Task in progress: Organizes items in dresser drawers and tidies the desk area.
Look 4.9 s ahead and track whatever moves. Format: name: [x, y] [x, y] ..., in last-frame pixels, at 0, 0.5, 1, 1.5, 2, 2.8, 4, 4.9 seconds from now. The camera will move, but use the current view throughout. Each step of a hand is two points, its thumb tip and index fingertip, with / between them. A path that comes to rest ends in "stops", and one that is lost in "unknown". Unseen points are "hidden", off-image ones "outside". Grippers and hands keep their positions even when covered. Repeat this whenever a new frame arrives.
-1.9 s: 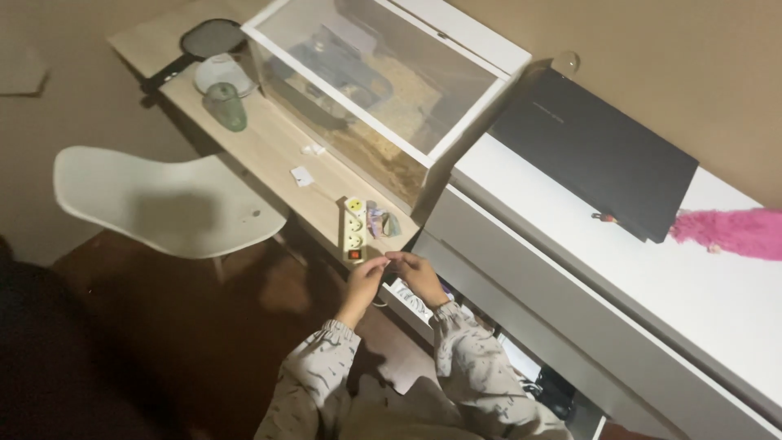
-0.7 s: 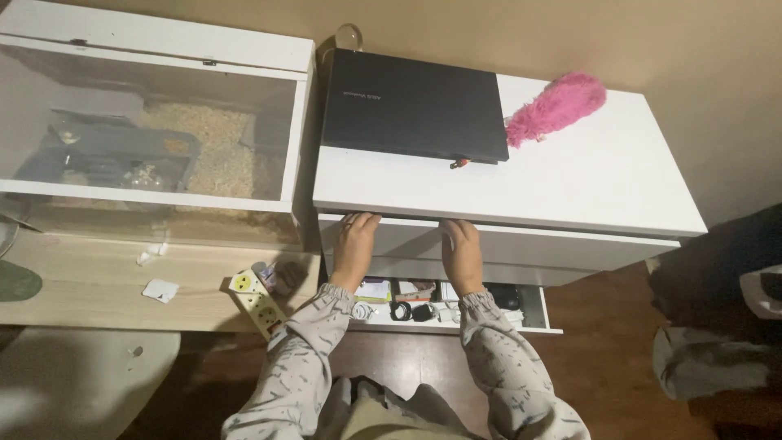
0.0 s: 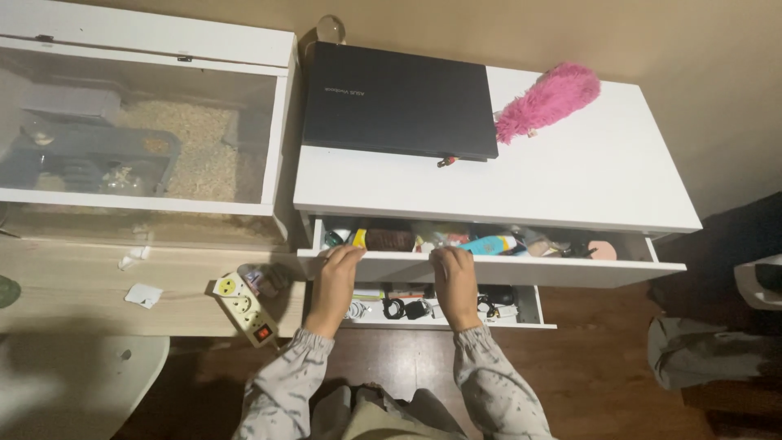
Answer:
white dresser drawer with toiletries: [489, 257] [490, 268] [487, 273] [485, 258] [481, 245] [444, 242] [444, 242] hidden
left hand: [355, 260]/[363, 248] [385, 267]/[381, 252] [402, 279]/[398, 259] [409, 262]/[410, 256] [406, 236]/[414, 231] [502, 250]/[514, 218] [765, 386]/outside outside
right hand: [435, 261]/[435, 254] [432, 274]/[437, 267] [434, 284]/[438, 266] [430, 262]/[441, 258] [428, 235]/[436, 234] [523, 242]/[539, 223] outside outside

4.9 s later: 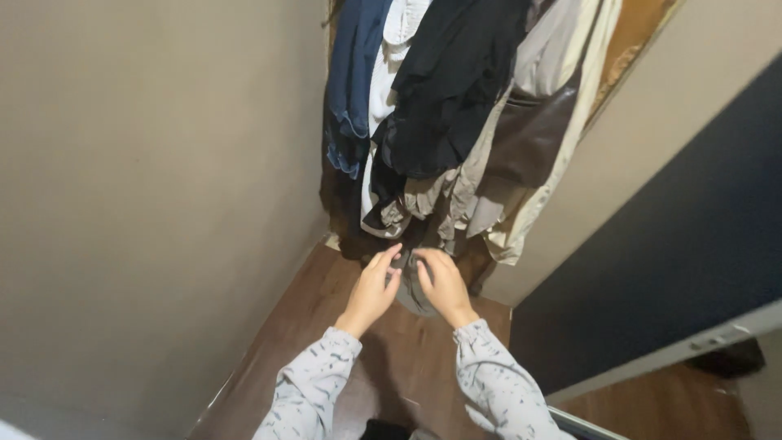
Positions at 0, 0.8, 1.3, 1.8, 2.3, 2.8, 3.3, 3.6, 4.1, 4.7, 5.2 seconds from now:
black scarf: [452, 86] [452, 86] [480, 66] [473, 50] [468, 42] [442, 12] outside outside outside outside [460, 24]
small black purse: hidden hidden [406, 124] [393, 108] [394, 133] [392, 111] [388, 89] stops
left hand: [399, 274]/[400, 246] [389, 148]/[391, 135] [406, 138]/[412, 115] [390, 114]/[392, 109] [406, 150]/[384, 169] [392, 130]/[376, 110] [410, 102]/[391, 76] [458, 108]/[453, 69] [449, 117]/[462, 80] [387, 81]/[386, 57] [368, 97]/[367, 66]
right hand: [418, 263]/[417, 252] [400, 139]/[395, 115] [430, 119]/[429, 113] [407, 114]/[407, 111] [409, 140]/[408, 134] [411, 112]/[406, 90] [429, 103]/[422, 93] [469, 114]/[467, 101] [462, 108]/[467, 82] [407, 96]/[403, 70] [424, 112]/[423, 99]

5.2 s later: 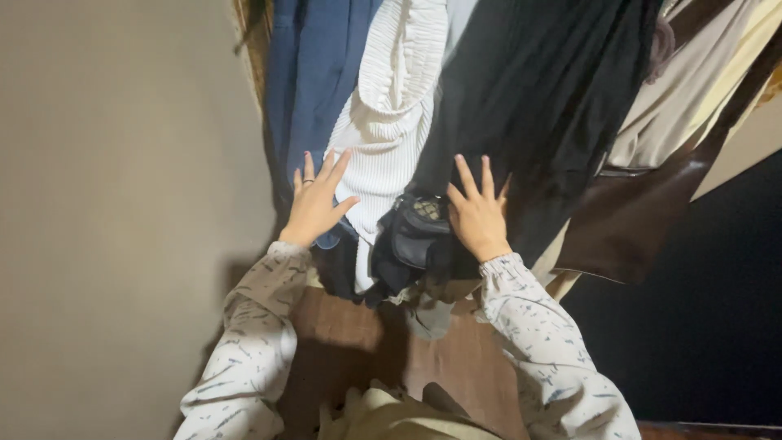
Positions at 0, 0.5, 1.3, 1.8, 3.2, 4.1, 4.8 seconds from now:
black scarf: [544, 116] [541, 101] [510, 90] stops
white ribbed garment: [391, 122] [386, 113] [383, 92] [415, 107] [390, 100] [411, 100] [400, 85]
blue denim shirt: [312, 98] [308, 75] [295, 47] [304, 69] [312, 28] [303, 44] [312, 95]
left hand: [360, 199]/[349, 150] [338, 181]/[329, 143] [320, 164]/[314, 118] [350, 167]/[310, 102] [342, 91]/[288, 53] [277, 68]/[247, 45] [409, 158]/[370, 100]
right hand: [452, 208]/[448, 189] [461, 214]/[462, 193] [348, 161]/[328, 129] [399, 171]/[411, 161] [350, 156]/[347, 114] [378, 149]/[379, 109] [518, 203]/[570, 187]

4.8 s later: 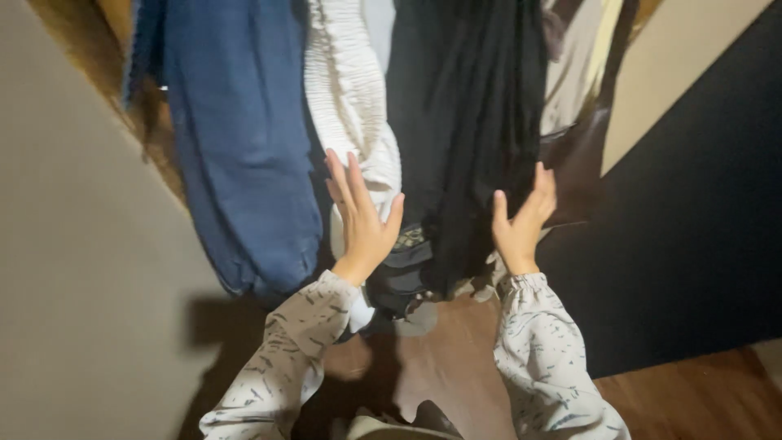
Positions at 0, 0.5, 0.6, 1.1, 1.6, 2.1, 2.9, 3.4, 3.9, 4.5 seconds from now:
black scarf: [464, 116] [447, 104] [445, 100] [441, 106] [441, 83] [441, 94] [432, 77] [417, 76] stops
white ribbed garment: [357, 128] [378, 129] stops
brown leather shoulder bag: [572, 171] [572, 171] [572, 171] [586, 183] [587, 178] [606, 140] [609, 159] [605, 123] [597, 149] [615, 118]
light taupe scarf: [568, 73] [568, 73] [568, 73] [568, 73] [568, 73] [525, 114] [536, 104] [499, 111] [516, 96] [523, 90]
left hand: [397, 195]/[342, 156] [498, 217]/[506, 175] [474, 208]/[475, 186] [443, 208]/[450, 191] [440, 217]/[442, 204] [446, 219]/[434, 209] [454, 207]/[456, 172] [428, 207]/[427, 175] [430, 212]/[431, 181] [426, 207]/[425, 187]
right hand: [501, 193]/[543, 164] [449, 255]/[449, 221] [475, 256]/[475, 217] [530, 222]/[523, 195] [507, 206]/[500, 187] [542, 196]/[530, 180] [507, 182]/[494, 165] [516, 171]/[509, 158] [477, 188]/[455, 172] [521, 169]/[523, 159]

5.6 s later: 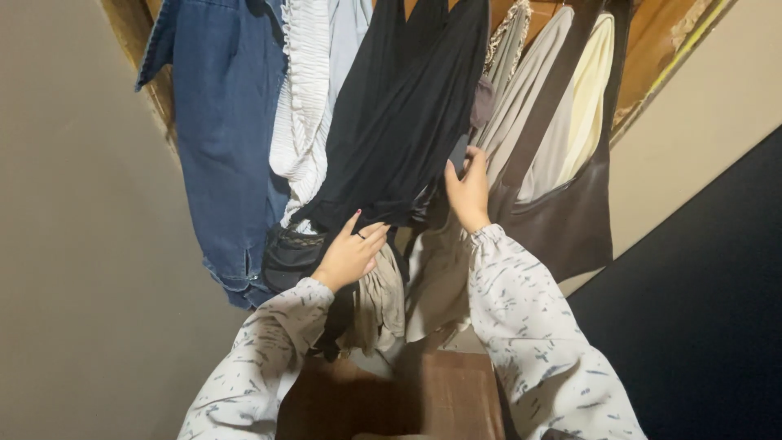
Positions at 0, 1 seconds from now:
black scarf: [397, 122] [417, 111]
dark gray cloth: [459, 156] [507, 128]
left hand: [374, 259]/[383, 235] [525, 92]/[523, 69]
right hand: [449, 160]/[464, 147] [541, 80]/[558, 59]

